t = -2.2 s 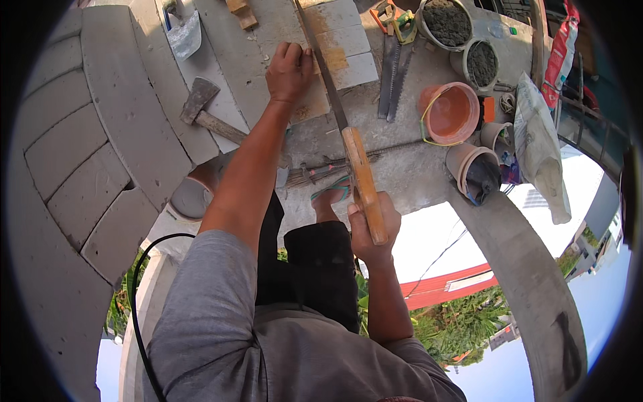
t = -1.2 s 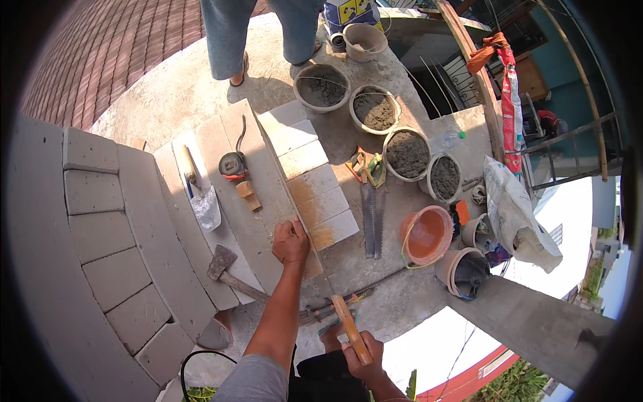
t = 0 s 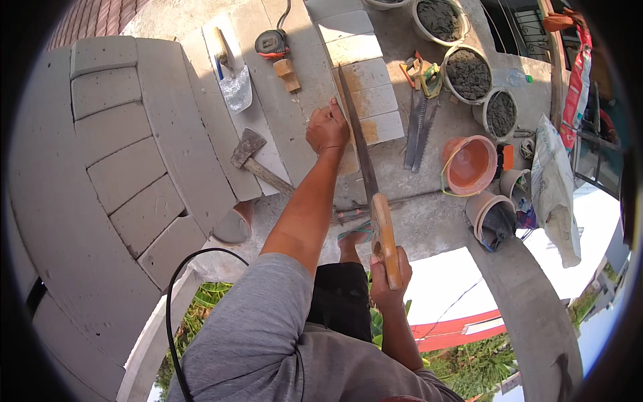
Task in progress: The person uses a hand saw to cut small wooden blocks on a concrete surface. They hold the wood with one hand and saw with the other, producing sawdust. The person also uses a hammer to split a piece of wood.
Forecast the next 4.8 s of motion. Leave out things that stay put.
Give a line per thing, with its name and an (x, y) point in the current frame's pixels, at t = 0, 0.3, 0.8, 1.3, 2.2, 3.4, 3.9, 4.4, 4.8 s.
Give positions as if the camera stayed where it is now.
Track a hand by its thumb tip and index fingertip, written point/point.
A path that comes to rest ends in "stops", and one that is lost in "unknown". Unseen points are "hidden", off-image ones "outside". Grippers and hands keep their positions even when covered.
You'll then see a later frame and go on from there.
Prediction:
hand saw with wooden handle: (373, 189) (372, 206) (365, 179) (364, 169) (367, 187) (360, 156) (354, 145) (353, 135) (361, 184)
right hand: (375, 260)/(381, 260) (373, 283)/(381, 284) (366, 255)/(372, 257) (367, 244)/(376, 251) (370, 267)/(377, 265) (364, 229)/(373, 233) (359, 217)/(366, 220) (358, 213)/(366, 210) (365, 259)/(372, 257)

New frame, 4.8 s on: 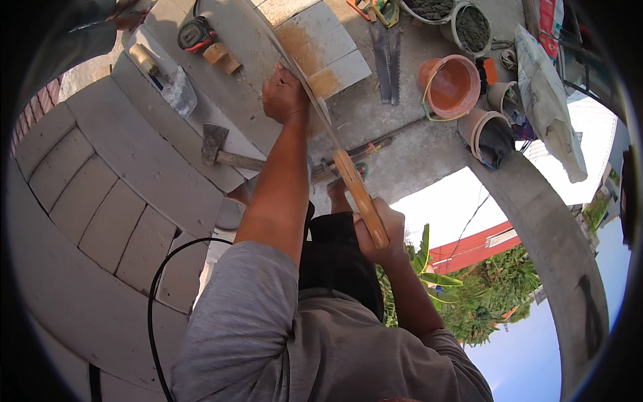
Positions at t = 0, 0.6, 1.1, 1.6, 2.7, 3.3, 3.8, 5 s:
hand saw with wooden handle: (335, 144) (318, 107) (316, 107) (319, 114) (313, 107) (333, 144) (327, 135) (360, 208)
right hand: (360, 219)/(367, 215) (343, 182)/(353, 182) (346, 187)/(354, 187) (346, 191)/(356, 191) (340, 179)/(351, 181) (357, 217)/(366, 215) (352, 208)/(361, 211) (379, 271)/(383, 263)

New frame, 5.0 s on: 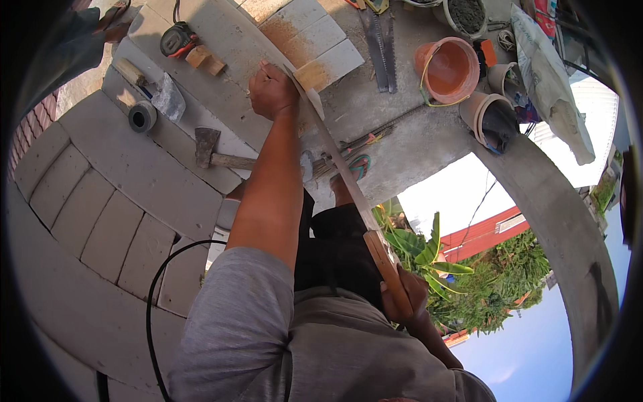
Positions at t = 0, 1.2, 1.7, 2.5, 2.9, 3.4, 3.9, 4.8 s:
hand saw with wooden handle: (358, 203) (307, 100) (304, 98) (365, 202) (336, 159) (337, 157) (338, 160) (310, 107)
right hand: (380, 268)/(384, 260) (334, 166)/(343, 163) (335, 173)/(344, 172) (387, 265)/(392, 259) (365, 228)/(372, 217) (366, 227)/(374, 220) (366, 231)/(371, 224) (337, 181)/(346, 172)

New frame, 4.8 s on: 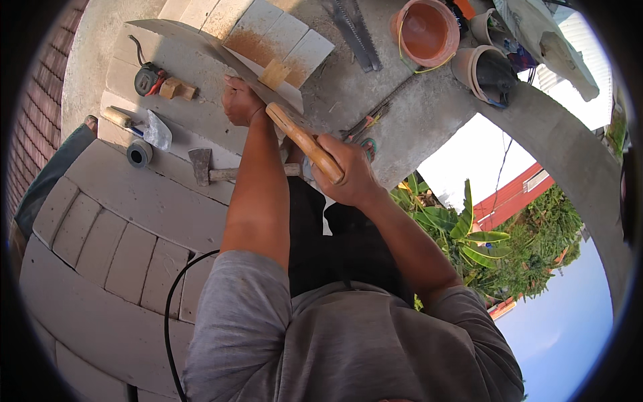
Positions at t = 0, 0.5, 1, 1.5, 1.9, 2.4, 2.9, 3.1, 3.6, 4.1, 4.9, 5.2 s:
hand saw with wooden handle: (275, 107) (285, 114) (288, 117) (292, 124) (311, 139) (308, 130) (306, 126) (354, 133) (428, 192) (429, 197) (450, 192) hidden
notched wooden block: (264, 88) (260, 87) (262, 87) (261, 86) (263, 85) (266, 84) (258, 87) (258, 89) (257, 90) (245, 87) hidden hidden
left hand: (227, 77)/(237, 83) (221, 79)/(237, 86) (222, 79)/(238, 87) (224, 78)/(240, 85) (225, 77)/(238, 86) (226, 77)/(241, 85) (225, 77)/(236, 84) (223, 78)/(237, 85) (234, 69)/(238, 87) (245, 82)/(237, 82) unknown
right hand: (322, 171)/(328, 159) (327, 180)/(337, 169) (335, 194)/(346, 184) (344, 201)/(355, 192) (362, 214)/(372, 208) (359, 204)/(369, 200) (352, 194)/(362, 188) (373, 188)/(383, 183) (433, 242)/(437, 244) (437, 241)/(440, 242) (453, 207)/(455, 202) (452, 197)/(453, 193)

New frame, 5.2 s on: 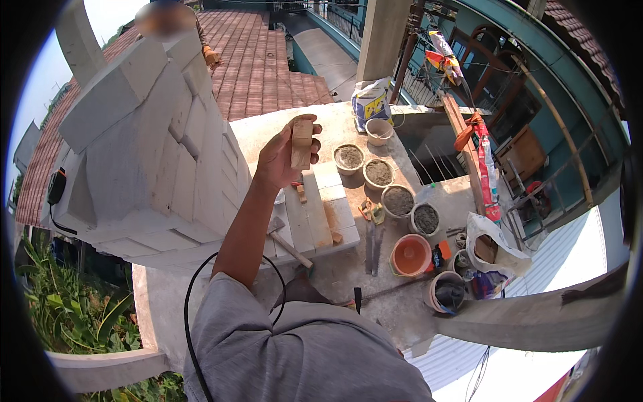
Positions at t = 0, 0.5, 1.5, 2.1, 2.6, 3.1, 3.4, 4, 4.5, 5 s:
hand saw with wooden handle: hidden hidden hidden (392, 236) (398, 250) (383, 242) (369, 235) (354, 221) (362, 249) (359, 238)
notched wooden block: (301, 144) (261, 128) hidden hidden (277, 125) (248, 269) (254, 264) (312, 217) (311, 216) (314, 209)
left hand: (293, 132)/(312, 118) (270, 120)/(270, 111) (194, 260)/(199, 238) unknown
right hand: (390, 345)/(392, 345) (390, 329)/(392, 329) (392, 272)/(394, 269) (401, 243)/(402, 243) (399, 258)/(402, 256) (388, 255)/(392, 253) (379, 251)/(383, 250) (357, 251)/(361, 251) (363, 277)/(367, 276) (359, 266)/(363, 265)

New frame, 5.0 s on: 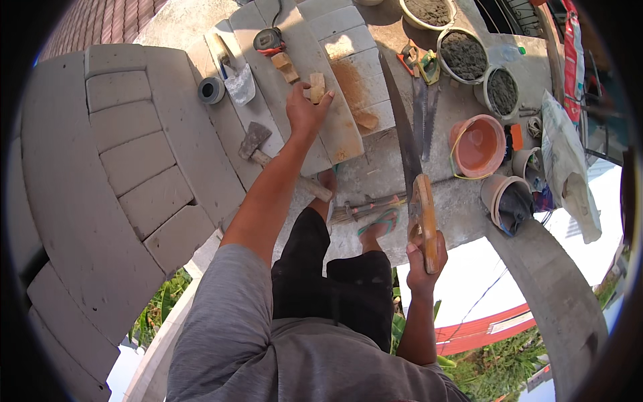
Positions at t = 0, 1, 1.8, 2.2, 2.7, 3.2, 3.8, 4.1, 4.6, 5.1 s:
hand saw with wooden handle: (415, 173) (371, 165) (341, 147) (350, 143) (349, 146) (351, 146) (356, 155) (351, 157) (356, 154) (352, 149)
notched wooden block: (315, 88) (320, 83) (317, 79) (322, 78) (321, 77) stops
left hand: (331, 94)/(309, 91) (309, 77)/(313, 79) (320, 78)/(318, 81) (320, 77)/(319, 79) (319, 76)/(317, 81) (318, 76)/(315, 78) (322, 74)/(320, 78) (321, 77)/(317, 83) (322, 72)/(318, 79) (323, 82)/(315, 74)
right hand: (411, 246)/(419, 245) (372, 237)/(376, 239) (338, 205)/(348, 205) (349, 206)/(357, 207) (355, 204)/(358, 206) (357, 207)/(359, 201) (356, 218)/(361, 216) stops

